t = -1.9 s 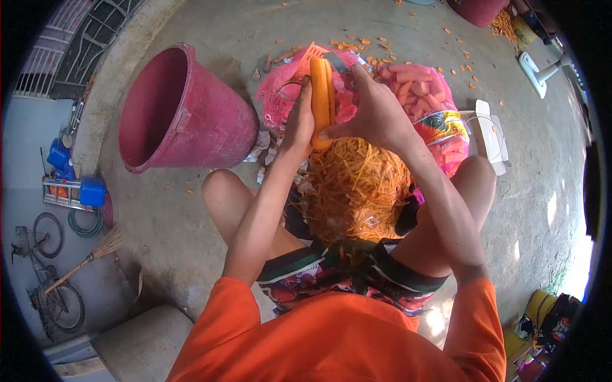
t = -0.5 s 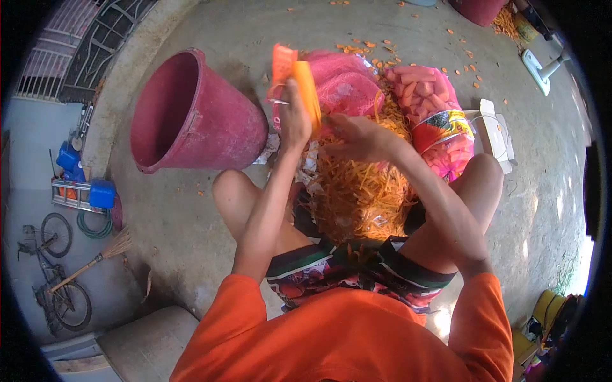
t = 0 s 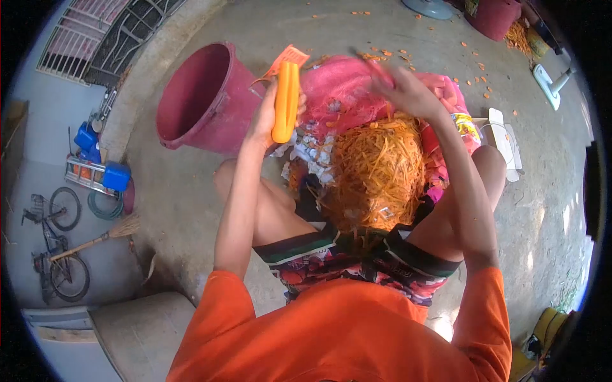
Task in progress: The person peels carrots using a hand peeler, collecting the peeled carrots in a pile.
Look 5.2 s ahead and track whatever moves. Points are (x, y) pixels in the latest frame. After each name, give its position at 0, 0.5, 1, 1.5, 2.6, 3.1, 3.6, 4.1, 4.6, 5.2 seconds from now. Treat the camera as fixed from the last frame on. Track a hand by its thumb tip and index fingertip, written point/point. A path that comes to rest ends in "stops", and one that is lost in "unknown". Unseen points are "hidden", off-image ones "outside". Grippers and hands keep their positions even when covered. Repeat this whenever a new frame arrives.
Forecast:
long thick carrot: (286, 101) (234, 107) hidden hidden hidden hidden hidden hidden hidden hidden
short carrot: hidden hidden hidden hidden (359, 76) (348, 80) (347, 77) (360, 96) (359, 92) (364, 95)
orange hand peeler: (280, 69) (365, 68) (416, 76) (419, 75) hidden hidden (389, 76) (377, 86) (397, 65) (383, 76)
red-handled knife: (375, 69) (386, 44) (430, 59) (429, 60) (378, 87) (391, 66) (425, 52) (406, 64) (430, 51) (414, 66)
pink mesh sack: (342, 94) (342, 94) (349, 79) (347, 81) (347, 52) stops
left hand: (268, 77)/(298, 88) (225, 90)/(243, 97) (331, 104)/(332, 104) (339, 106)/(333, 106) (366, 88)/(357, 69) (354, 92)/(349, 73) (351, 91)/(350, 65) (364, 112)/(365, 80) (359, 114)/(357, 74) (369, 117)/(366, 76)
right hand: (371, 88)/(373, 78) (374, 53)/(380, 69) (424, 57)/(425, 53) (424, 60)/(427, 60) (383, 96)/(380, 83) (392, 74)/(404, 83) (391, 59)/(395, 60) (366, 76)/(377, 70) (387, 53)/(395, 51) (372, 67)/(380, 62)

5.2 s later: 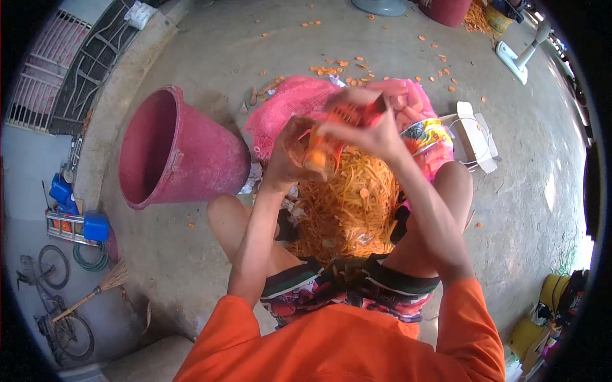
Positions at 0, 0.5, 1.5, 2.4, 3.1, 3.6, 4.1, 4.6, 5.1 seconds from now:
short carrot: (318, 151) (318, 144) (315, 141) (316, 139) (317, 147) (317, 144) (313, 141) (314, 142) (295, 135)
orange hand peeler: (337, 129) (349, 110) (361, 88) (345, 109) (362, 88) (348, 105) (353, 97) (350, 100) (341, 130)
red-handled knife: (374, 109) (391, 89) (403, 67) (392, 87) (402, 68) (383, 79) (398, 73) (393, 77) (318, 135)
left hand: (326, 180)/(318, 122) (323, 175)/(314, 117) (315, 169)/(310, 115) (315, 163)/(318, 115) (312, 175)/(315, 118) (313, 174)/(313, 118) (314, 172)/(311, 115) (311, 177)/(311, 118) (298, 134)/(301, 132)
right hand: (323, 120)/(331, 111) (333, 102)/(343, 94) (350, 75)/(359, 71) (335, 100)/(341, 91) (349, 75)/(358, 70) (332, 99)/(342, 85) (341, 88)/(351, 80) (341, 89)/(349, 83) (320, 147)/(323, 135)

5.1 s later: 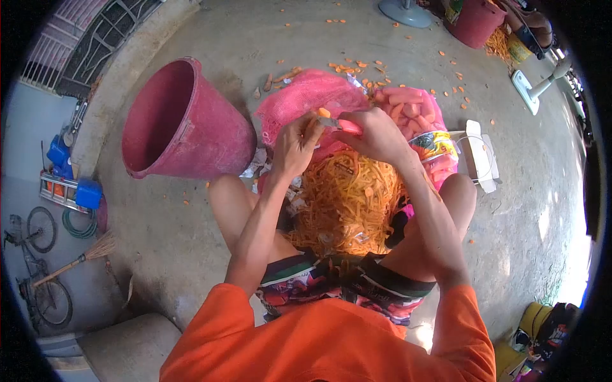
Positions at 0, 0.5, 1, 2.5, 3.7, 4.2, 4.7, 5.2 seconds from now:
short carrot: (318, 121) (300, 136) hidden hidden hidden hidden hidden hidden
tapered carrot: hidden hidden hidden hidden (276, 122) (321, 132) (328, 136) (327, 134)
orange hand peeler: (361, 125) (349, 144) (381, 133) (404, 108) (404, 133) (356, 154) (380, 144) hidden
red-handled knife: (340, 125) (362, 97) (381, 99) (412, 99) (404, 104) (338, 129) (377, 110) (347, 130)
pink mesh sack: (310, 100) (310, 100) (310, 100) (321, 113) (317, 104) stops
left hand: (323, 120)/(323, 119) (313, 142)/(301, 132) (249, 109)/(261, 106) (311, 94)/(304, 94) (276, 122)/(262, 111) (330, 134)/(320, 108) (340, 143)/(332, 119) (343, 134)/(334, 116)
right hand: (341, 137)/(345, 126) (356, 119)/(370, 114) (372, 112)/(383, 109) (403, 105)/(405, 98) (404, 115)/(407, 98) (350, 138)/(350, 126) (378, 126)/(385, 123) (354, 140)/(358, 131)

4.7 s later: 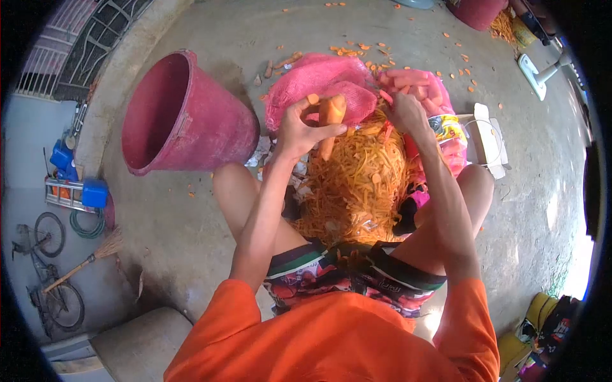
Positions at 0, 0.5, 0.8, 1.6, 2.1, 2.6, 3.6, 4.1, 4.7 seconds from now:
tapered carrot: (331, 122) (329, 120) (334, 120) (326, 135) (329, 133) (309, 117) (332, 120) (330, 120) (322, 130)
orange hand peeler: (386, 129) hidden hidden hidden hidden hidden (370, 140) (370, 108) (347, 126)
red-handled knife: (382, 93) (351, 115) (355, 111) (375, 102) (350, 120) (374, 107) (360, 109) (401, 87) (382, 112)
left hand: (344, 129)/(334, 104) (346, 120)/(337, 101) (347, 132)/(340, 103) (339, 154)/(336, 121) (344, 156)/(335, 109) (315, 117)/(299, 101) (326, 115)/(330, 108) (316, 108)/(338, 102) (315, 109)/(329, 102)
right hand: (384, 110)/(391, 106) (359, 125)/(362, 115) (364, 124)/(367, 116) (381, 117)/(385, 112) (356, 129)/(353, 117) (374, 121)/(381, 114) (369, 122)/(372, 117) (361, 102)/(370, 92) (334, 126)/(346, 105)

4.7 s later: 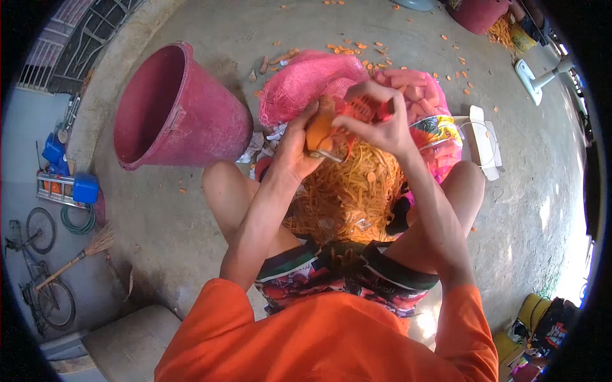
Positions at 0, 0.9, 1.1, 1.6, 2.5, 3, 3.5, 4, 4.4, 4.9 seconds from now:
tapered carrot: (320, 126) (323, 133) (325, 136) (325, 137) (319, 138) (316, 132) (320, 137) (322, 141) stops
orange hand peeler: (348, 122) (370, 82) (334, 132) (354, 112) (332, 129) (356, 99) (379, 85) (376, 84) (350, 114) (373, 92)
red-handled knife: (384, 109) (399, 70) (363, 121) (386, 101) (362, 118) (393, 87) (409, 70) (405, 76) (380, 105) (408, 73)
left hand: (314, 104)/(329, 97) (316, 110)/(330, 109) (321, 100)/(334, 99) (324, 105)/(341, 105) (313, 101)/(329, 104) (311, 102)/(327, 102) (318, 109)/(333, 109) (320, 114)/(334, 118) (322, 106)/(339, 109) (320, 109)/(337, 110)
right hand: (335, 121)/(347, 101) (347, 84)/(357, 80) (327, 123)/(338, 111) (338, 109)/(349, 98) (325, 118)/(332, 108) (346, 93)/(355, 85) (364, 73)/(376, 70) (364, 70)/(373, 67) (337, 109)/(347, 92) (357, 82)/(368, 70)

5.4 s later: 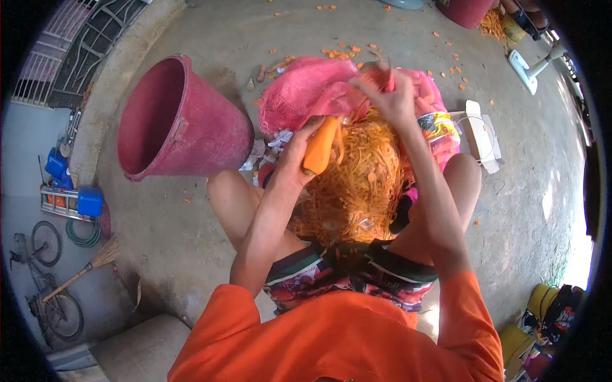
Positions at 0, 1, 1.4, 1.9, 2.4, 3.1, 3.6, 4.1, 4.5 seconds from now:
tapered carrot: (321, 145) (344, 131) (318, 110) (282, 120) hidden hidden hidden hidden hidden
orange hand peeler: (366, 91) (384, 86) (354, 126) (375, 120) (394, 112) (404, 86) (406, 101) (398, 97) (394, 92)
red-handled knife: (389, 78) (398, 72) (343, 111) (374, 89) (393, 84) (410, 70) (418, 88) (405, 82) (399, 68)
pink mesh sack: (310, 93) (310, 93) (310, 93) (310, 93) (315, 89) (320, 83) (318, 88) (323, 91) (315, 54)
left hand: (317, 116)/(331, 120) (327, 123)/(335, 126) (327, 111)/(327, 116) (283, 126)/(285, 115) (303, 118)/(307, 119) (327, 98)/(326, 97) (307, 91)/(301, 90) (301, 104)/(301, 109) (302, 13)/(310, 25)
right hand: (355, 81)/(364, 74) (375, 81)/(385, 77) (346, 128)/(348, 114) (365, 114)/(378, 108) (384, 103)/(392, 92) (399, 80)/(406, 76) (403, 98)/(411, 87) (396, 89)/(403, 80) (389, 81)/(397, 70)

